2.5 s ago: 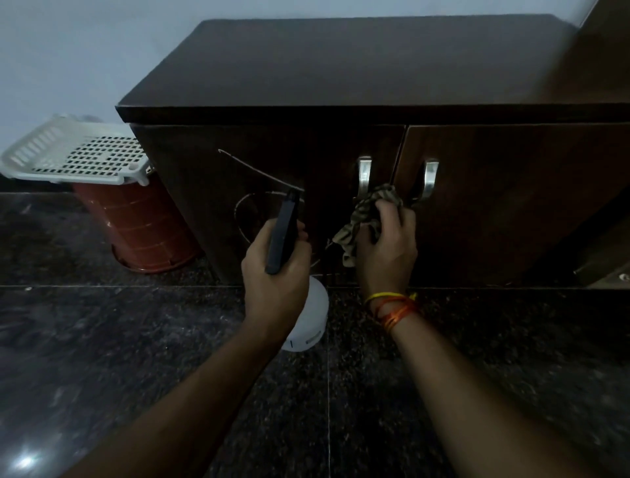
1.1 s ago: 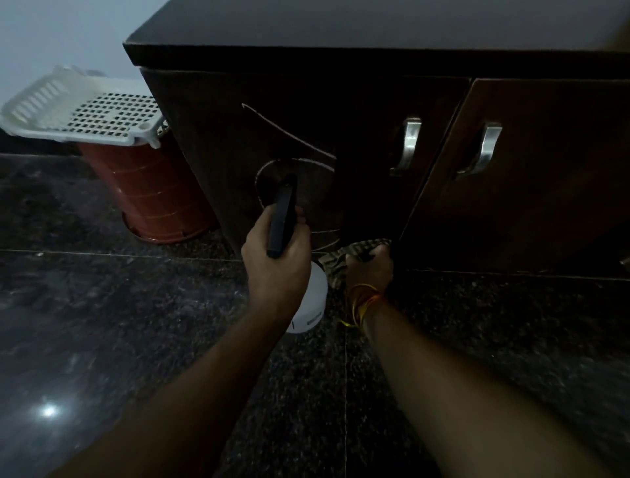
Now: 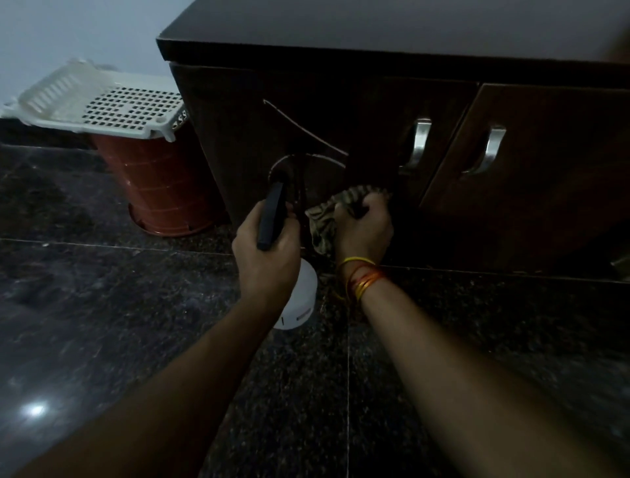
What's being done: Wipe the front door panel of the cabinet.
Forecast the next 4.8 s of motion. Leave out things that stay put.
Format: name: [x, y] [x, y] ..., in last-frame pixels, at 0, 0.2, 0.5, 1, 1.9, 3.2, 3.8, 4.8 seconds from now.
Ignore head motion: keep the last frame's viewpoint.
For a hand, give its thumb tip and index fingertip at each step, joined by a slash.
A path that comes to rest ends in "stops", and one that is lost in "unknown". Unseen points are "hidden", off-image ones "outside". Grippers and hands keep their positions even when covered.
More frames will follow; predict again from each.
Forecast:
white spray bottle with black trigger: [298, 290] [289, 281] [281, 284] [286, 282] [267, 287] [254, 279] [231, 277] [207, 290]
olive checkered rag: [337, 210] [345, 172] [336, 202] [338, 126] [312, 178] [277, 89] [239, 77] [222, 152]
left hand: [287, 214]/[292, 222] [273, 207]/[277, 220] [267, 202]/[273, 214] [273, 204]/[281, 210] [255, 204]/[259, 217] [240, 201]/[242, 213] [217, 199]/[217, 207] [187, 213]/[195, 217]
right hand: [343, 202]/[359, 203] [337, 178]/[353, 160] [334, 215]/[342, 195] [337, 161]/[336, 132] [316, 202]/[312, 182] [296, 112]/[282, 79] [266, 107]/[244, 75] [239, 182]/[224, 154]

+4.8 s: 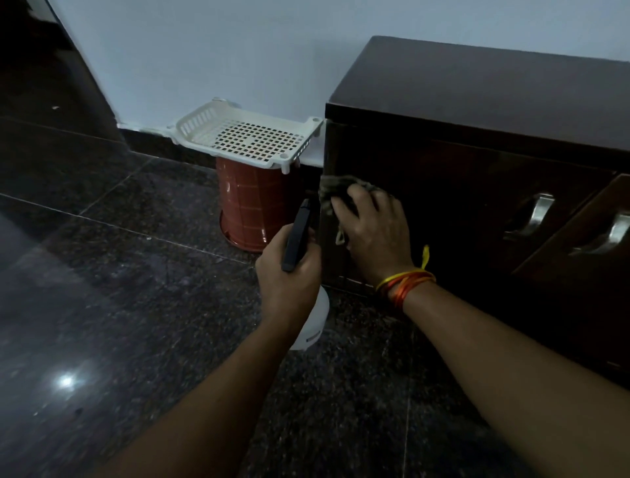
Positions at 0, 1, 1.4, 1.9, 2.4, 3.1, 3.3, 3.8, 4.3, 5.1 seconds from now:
white spray bottle with black trigger: [314, 312] [309, 322] [307, 333] [307, 333] [307, 335] [329, 344] [340, 343] [354, 342] [298, 348] [371, 329]
olive checkered rag: [340, 192] [333, 198] [322, 203] [317, 236] [313, 269] [377, 274] [383, 239] [364, 276] [323, 275] [401, 201]
left hand: [310, 240]/[317, 245] [297, 259]/[303, 263] [296, 271]/[297, 278] [293, 274]/[295, 285] [296, 277]/[301, 281] [322, 282]/[321, 295] [330, 280]/[338, 290] [347, 283]/[350, 297] [289, 293]/[290, 299] [366, 267]/[373, 278]
right hand: [348, 220]/[340, 194] [343, 218]/[332, 199] [336, 219]/[326, 206] [327, 251]/[320, 237] [323, 289]/[317, 273] [388, 291]/[380, 276] [395, 262]/[385, 238] [371, 292]/[363, 280] [330, 300]/[326, 287] [416, 224]/[403, 198]

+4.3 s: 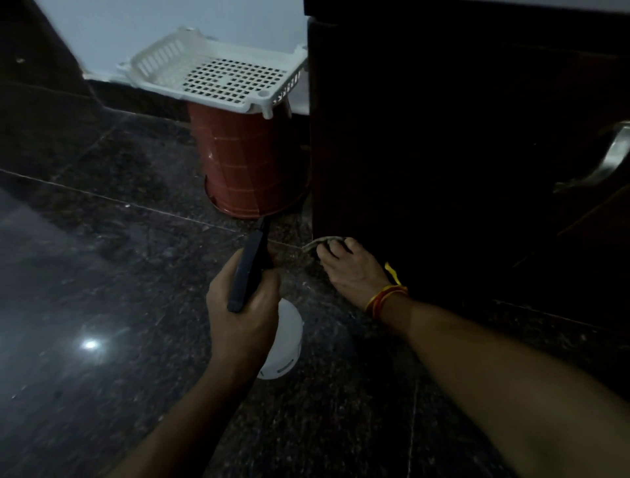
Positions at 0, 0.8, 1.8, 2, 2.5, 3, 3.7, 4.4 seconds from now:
white spray bottle with black trigger: [282, 335] [373, 313] [440, 323] [435, 326] [441, 320] [466, 328] [461, 326] [454, 328]
olive checkered rag: [321, 242] [416, 144] [538, 132] [543, 103] outside [544, 210] [497, 246] [473, 274]
left hand: [270, 268]/[273, 274] [367, 234]/[376, 247] [444, 229]/[458, 228] [442, 232]/[451, 237] [442, 226]/[458, 231] [476, 231]/[494, 227] [470, 236]/[476, 231] [459, 243]/[479, 235]
right hand: [329, 270]/[324, 256] [434, 175]/[418, 140] [557, 162]/[582, 103] [564, 130]/[587, 73] outside [568, 216]/[602, 188] [514, 241]/[544, 234] [489, 271]/[510, 270]

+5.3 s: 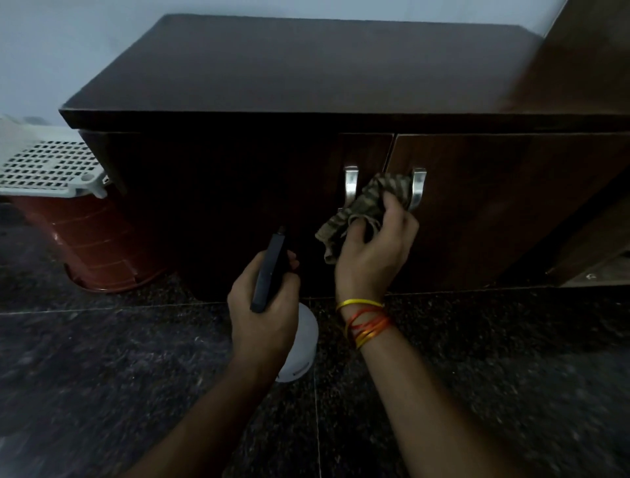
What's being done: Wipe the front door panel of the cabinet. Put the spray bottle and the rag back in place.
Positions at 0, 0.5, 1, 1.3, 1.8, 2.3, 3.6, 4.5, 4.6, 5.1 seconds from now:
white spray bottle with black trigger: [299, 340] [297, 339] [305, 338] [320, 334] [330, 313] [333, 290] outside outside outside outside
olive checkered rag: [362, 209] [401, 164] [456, 211] [412, 252] [365, 233] [377, 230] outside [18, 66] [33, 84] [61, 139]
left hand: [290, 270]/[299, 272] [289, 270]/[294, 274] [299, 268]/[303, 270] [311, 263]/[317, 257] [318, 244]/[322, 237] [321, 227]/[320, 216] outside outside outside outside
right hand: [364, 217]/[387, 191] [407, 178]/[422, 144] [467, 223]/[494, 200] [420, 260]/[443, 238] [371, 242]/[381, 226] [382, 240]/[393, 221] outside [27, 61]/[47, 57] [42, 80]/[58, 75] [55, 154]/[79, 133]

